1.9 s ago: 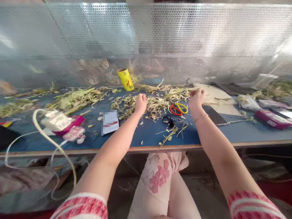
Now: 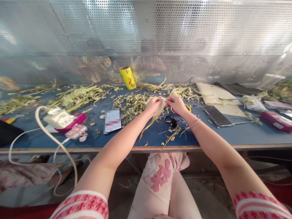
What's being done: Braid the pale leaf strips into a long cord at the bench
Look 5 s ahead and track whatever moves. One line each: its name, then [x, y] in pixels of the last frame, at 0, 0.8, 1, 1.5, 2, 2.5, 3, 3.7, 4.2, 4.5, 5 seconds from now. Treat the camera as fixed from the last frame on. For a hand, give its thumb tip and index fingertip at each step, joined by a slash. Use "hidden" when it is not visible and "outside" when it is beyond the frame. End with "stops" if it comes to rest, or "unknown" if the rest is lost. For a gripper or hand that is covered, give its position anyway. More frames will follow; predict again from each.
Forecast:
pale leaf strip: [156, 114] [161, 102] [159, 102] [162, 102] [159, 103] [159, 101] [160, 102] [162, 105] stops
orange and yellow scissors: [185, 108] [177, 108] [176, 108] [178, 108] [179, 103] [180, 98] [182, 109] [179, 110] stops
left hand: [162, 100]/[162, 102] [157, 98]/[157, 100] [160, 101]/[158, 104] [156, 100]/[157, 104] [158, 101]/[157, 104] [154, 103]/[157, 103] [157, 103]/[158, 104] [162, 107]/[162, 108] stops

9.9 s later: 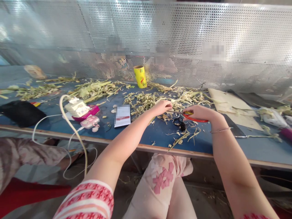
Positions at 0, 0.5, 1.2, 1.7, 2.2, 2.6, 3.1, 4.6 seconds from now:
pale leaf strip: [172, 106] [171, 105] [172, 106] [171, 106] [165, 104] [161, 105] [176, 109] [169, 110]
orange and yellow scissors: [188, 114] [188, 114] [188, 115] [187, 114] [191, 112] [191, 114] [201, 111] [201, 111]
left hand: [172, 108]/[171, 109] [170, 105]/[170, 107] [171, 107]/[171, 108] [170, 107]/[170, 108] [167, 100]/[167, 101] [162, 96]/[162, 94] [175, 104]/[174, 102] [164, 95]/[163, 99]
right hand: [183, 119]/[182, 115] [183, 120]/[181, 114] [182, 121]/[181, 117] [183, 120]/[181, 117] [184, 116]/[184, 112] [184, 108]/[186, 104] [175, 103]/[177, 105] [176, 109]/[177, 109]

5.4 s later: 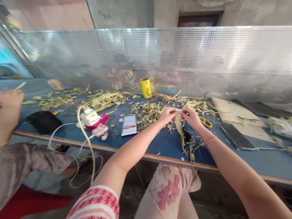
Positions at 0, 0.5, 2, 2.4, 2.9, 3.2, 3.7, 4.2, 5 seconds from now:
pale leaf strip: [179, 125] [173, 122] [175, 115] [176, 116] [177, 117] [177, 116] [178, 117] [176, 116] [180, 116]
left hand: [180, 112]/[177, 115] [171, 106]/[169, 110] [177, 112]/[176, 114] [179, 114]/[178, 115] [179, 113]/[179, 114] [178, 113]/[179, 113] [178, 113]/[179, 114] [177, 113]/[176, 114] [181, 115]/[179, 116]
right hand: [178, 113]/[180, 113] [177, 119]/[177, 120] [179, 116]/[179, 117] [178, 114]/[180, 114] [177, 115]/[180, 114] [177, 114]/[180, 114] [177, 114]/[180, 115] [177, 116]/[179, 115] [179, 112]/[181, 114]

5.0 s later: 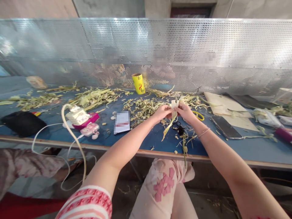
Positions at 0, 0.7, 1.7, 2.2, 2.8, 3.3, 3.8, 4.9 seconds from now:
pale leaf strip: [174, 111] [175, 115] [174, 115] [175, 116] [172, 117] [176, 115] [174, 114] [173, 114]
left hand: [174, 110]/[172, 111] [171, 107]/[171, 110] [171, 107]/[170, 109] [171, 106]/[170, 108] [172, 104]/[170, 109] [174, 110]/[173, 112] [172, 108]/[171, 110] [172, 108]/[171, 109]
right hand: [172, 107]/[174, 109] [171, 109]/[174, 110] [172, 107]/[174, 107] [171, 107]/[174, 108] [173, 107]/[175, 107] [175, 104]/[178, 103] [174, 106]/[178, 103] [172, 108]/[175, 107]

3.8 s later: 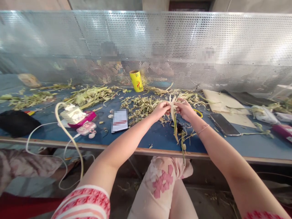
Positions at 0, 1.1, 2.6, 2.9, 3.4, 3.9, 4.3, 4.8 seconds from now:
right hand: [173, 103]/[176, 100] [171, 105]/[174, 104] [171, 105]/[172, 105] [171, 106]/[172, 106] [172, 104]/[175, 105] [170, 107]/[172, 106] stops

